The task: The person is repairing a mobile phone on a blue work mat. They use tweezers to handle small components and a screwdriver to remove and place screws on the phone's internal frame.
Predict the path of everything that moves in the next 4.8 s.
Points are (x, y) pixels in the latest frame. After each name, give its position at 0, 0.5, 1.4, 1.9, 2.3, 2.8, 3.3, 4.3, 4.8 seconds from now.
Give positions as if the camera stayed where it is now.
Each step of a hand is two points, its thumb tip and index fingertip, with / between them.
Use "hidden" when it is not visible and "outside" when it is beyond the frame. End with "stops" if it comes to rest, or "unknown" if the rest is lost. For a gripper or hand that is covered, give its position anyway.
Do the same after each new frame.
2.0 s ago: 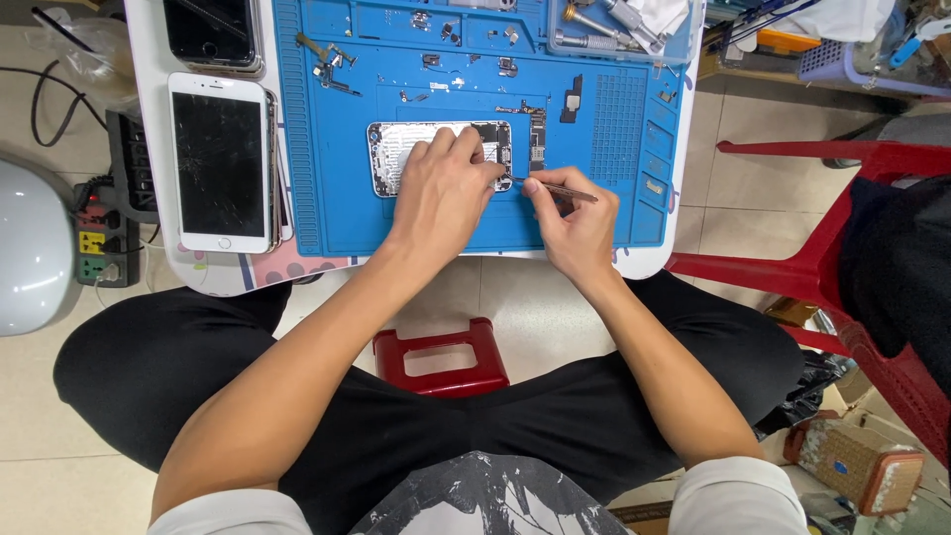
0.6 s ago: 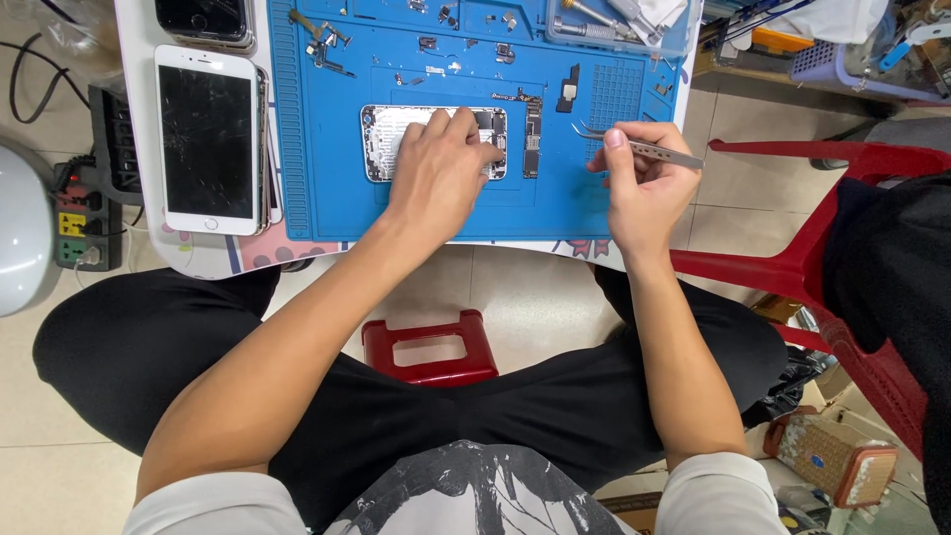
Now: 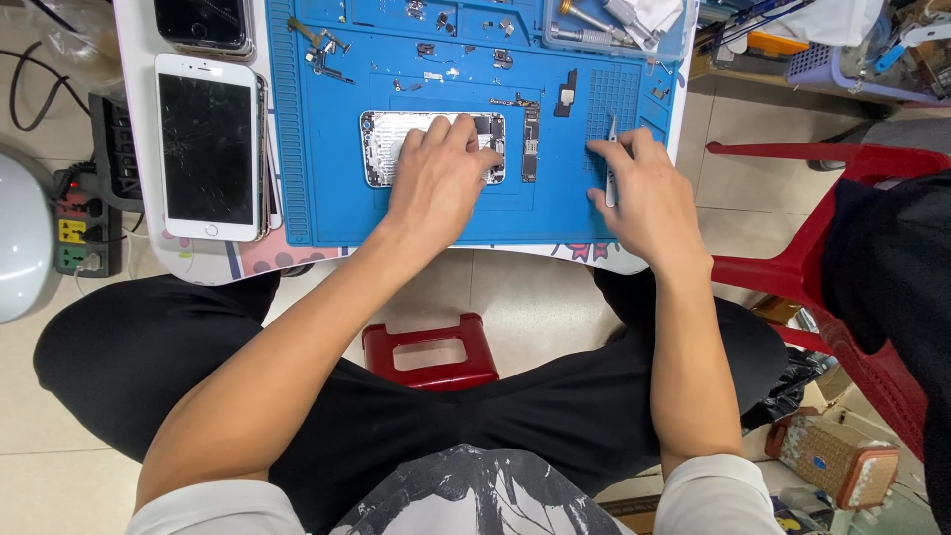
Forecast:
curved metal tweezers: (611, 163) (617, 155) (608, 140) stops
gray precision screwdriver: (626, 19) (626, 19) outside (625, 2) outside (582, 178) (542, 190) (558, 153) (543, 156)
left hand: (473, 181)/(491, 166) (476, 181)/(489, 168) (459, 177)/(493, 167) (474, 173)/(495, 164) (477, 174)/(502, 154) (482, 185)/(486, 145) (485, 182)/(493, 144) stops
right hand: (600, 191)/(595, 149) (593, 202)/(597, 146) (630, 10)/outside (632, 8)/outside outside (588, 165)/(580, 169) (534, 189)/(536, 182) (544, 157)/(543, 147) (530, 159)/(528, 153)

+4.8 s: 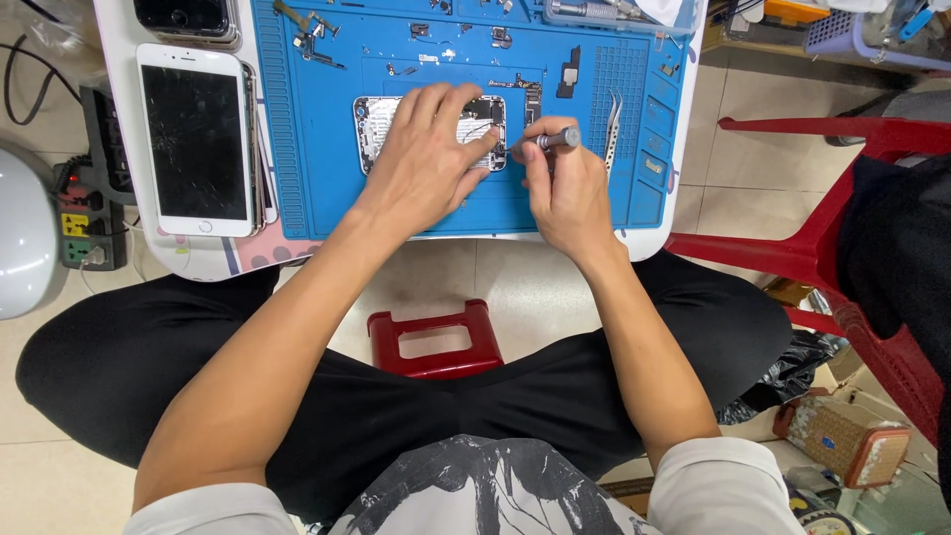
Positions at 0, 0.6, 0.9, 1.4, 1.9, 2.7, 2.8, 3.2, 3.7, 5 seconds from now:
gray precision screwdriver: (545, 141) (541, 144) (538, 146) (533, 148) (522, 153) (488, 144) (490, 142) (499, 134) (503, 137) (590, 67)
left hand: (482, 169)/(497, 129) (484, 170)/(498, 132) (485, 169)/(498, 130) (486, 169)/(499, 132) (485, 169)/(495, 133) (485, 168)/(483, 146) (484, 168)/(483, 144) (484, 170)/(483, 144) (482, 172)/(485, 143) (483, 172)/(495, 135)
right hand: (532, 144)/(530, 138) (528, 148)/(527, 138) (528, 148)/(526, 140) (520, 153)/(523, 144) (508, 149)/(517, 144) (501, 130)/(508, 134) (491, 134)/(510, 133) (501, 136)/(503, 120) (521, 137)/(504, 125) (607, 62)/(599, 54)

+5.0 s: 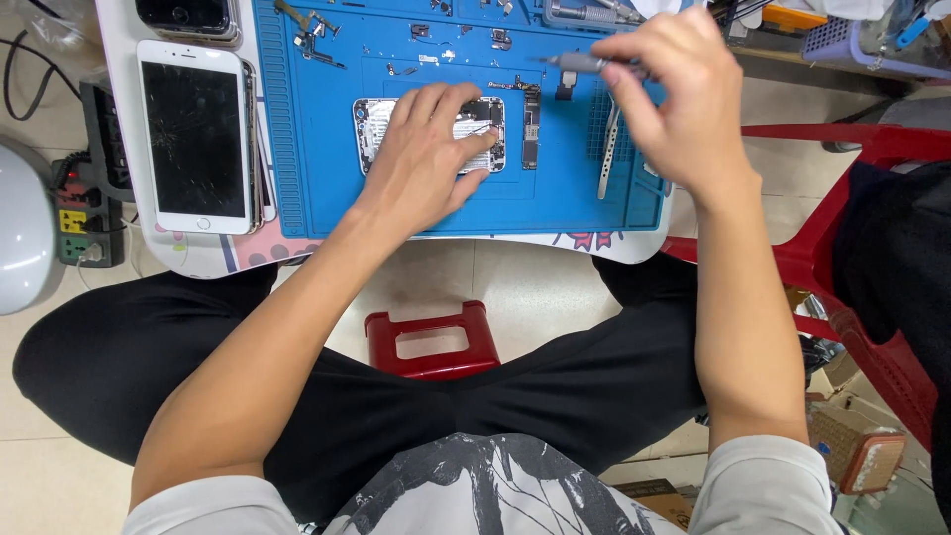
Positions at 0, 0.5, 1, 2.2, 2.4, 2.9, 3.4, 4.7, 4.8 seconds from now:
curved metal tweezers: (608, 153) (608, 153) (608, 153) (560, 175) (527, 200) (520, 191) (516, 188) (525, 189) (536, 178)
gray precision screwdriver: (591, 64) outside (641, 10) (641, 10) (641, 10) hidden hidden hidden hidden
right hand: (607, 62)/(600, 54) outside (658, 48)/(647, 49) (546, 167)/(528, 150) (524, 201)/(509, 175) (519, 200)/(504, 174) (514, 196)/(504, 172) (520, 189)/(523, 166) (532, 184)/(536, 152)

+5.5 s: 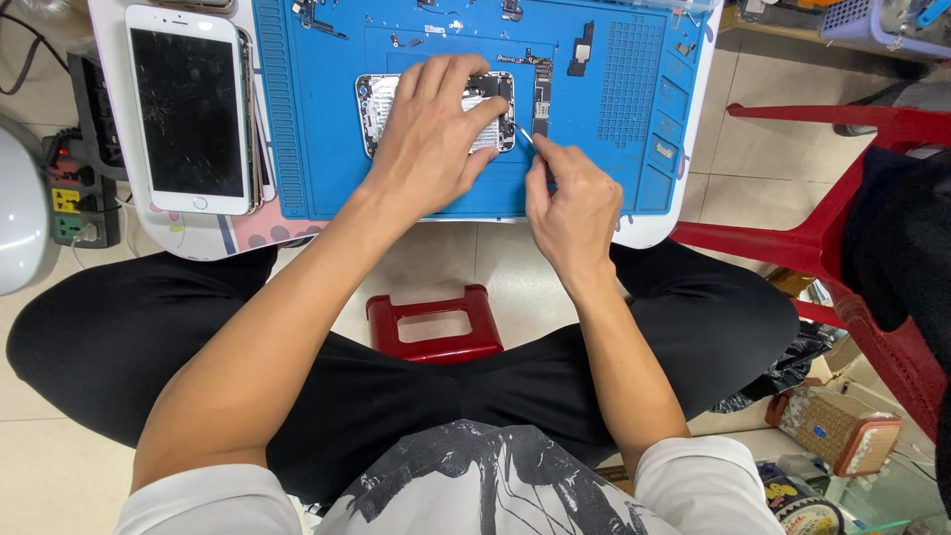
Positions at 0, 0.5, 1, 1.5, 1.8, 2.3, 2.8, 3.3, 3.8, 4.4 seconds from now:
left hand: (493, 152)/(499, 104) (494, 151)/(500, 103) (495, 152)/(499, 104) (495, 151)/(498, 103) (494, 152)/(499, 103) (492, 149)/(497, 125) stops

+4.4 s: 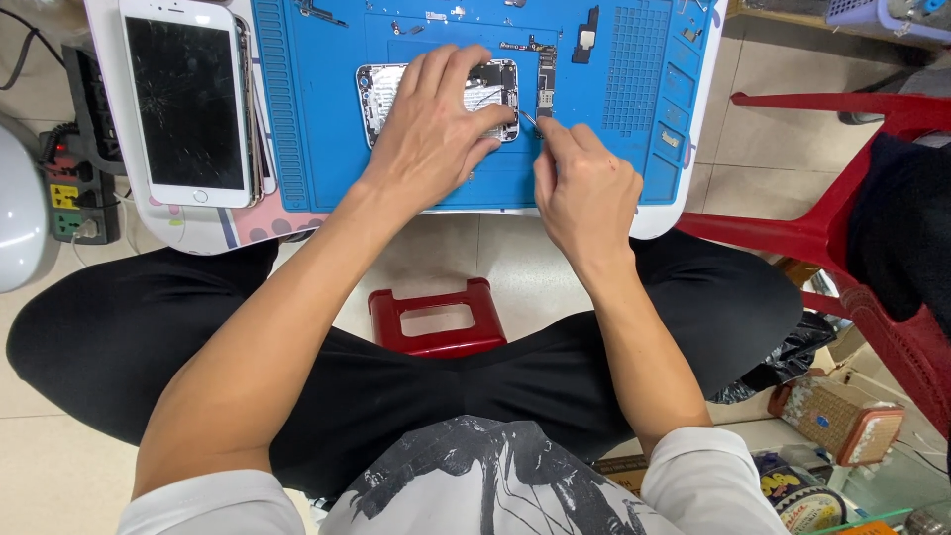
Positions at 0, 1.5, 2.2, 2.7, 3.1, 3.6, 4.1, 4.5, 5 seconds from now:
opened silver phone housing: (437, 103) (436, 105) (437, 104) (438, 104) (437, 104) (436, 106) (438, 107) (438, 110) (518, 134)
curved metal tweezers: (544, 137) (545, 131) (542, 126) (543, 126) (543, 124) (565, 118) (556, 125) (544, 128) (594, 83)
left hand: (496, 139)/(505, 109) (494, 143)/(492, 95) (496, 140)/(507, 89) (496, 139)/(507, 97) (500, 137)/(508, 116) (494, 141)/(509, 112) (499, 146)/(500, 88) (488, 143)/(509, 66) (550, 171)/(509, 30)
right hand: (553, 148)/(542, 116) (566, 133)/(545, 114) (558, 144)/(544, 109) (560, 138)/(545, 115) (558, 140)/(543, 115) (571, 128)/(562, 105) (535, 124)/(534, 128) (518, 129)/(521, 135) (551, 93)/(555, 93)

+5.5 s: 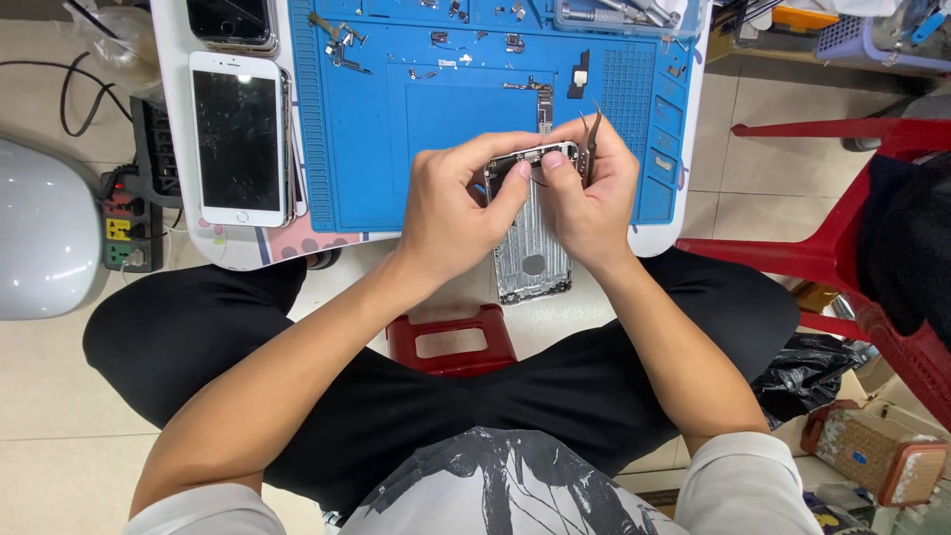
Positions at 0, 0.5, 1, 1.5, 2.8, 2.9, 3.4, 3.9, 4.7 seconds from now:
opened silver phone housing: (530, 223) (535, 228) (535, 229) (534, 235) (472, 185) (456, 175) (429, 157) (405, 149) (423, 137)
curved metal tweezers: (588, 149) (596, 165) (594, 161) (590, 164) (666, 134) (687, 139) (631, 186) (625, 182) (625, 182)
gray precision screwdriver: (648, 10) (648, 10) (648, 10) (648, 10) (648, 10) (648, 10) (648, 10) (648, 10) outside
left hand: (522, 171)/(541, 147) (532, 170)/(546, 155) (525, 170)/(542, 153) (525, 174)/(541, 160) (499, 124)/(489, 84) (502, 131)/(486, 88) (495, 128)/(490, 88) (471, 135)/(471, 91) (492, 134)/(481, 91)
right hand: (545, 152)/(545, 144) (554, 160)/(552, 157) (555, 157)/(551, 154) (549, 162)/(553, 161) (644, 121)/(644, 128) (668, 131)/(674, 126) (616, 163)/(641, 159) (653, 5)/(664, 2) outside

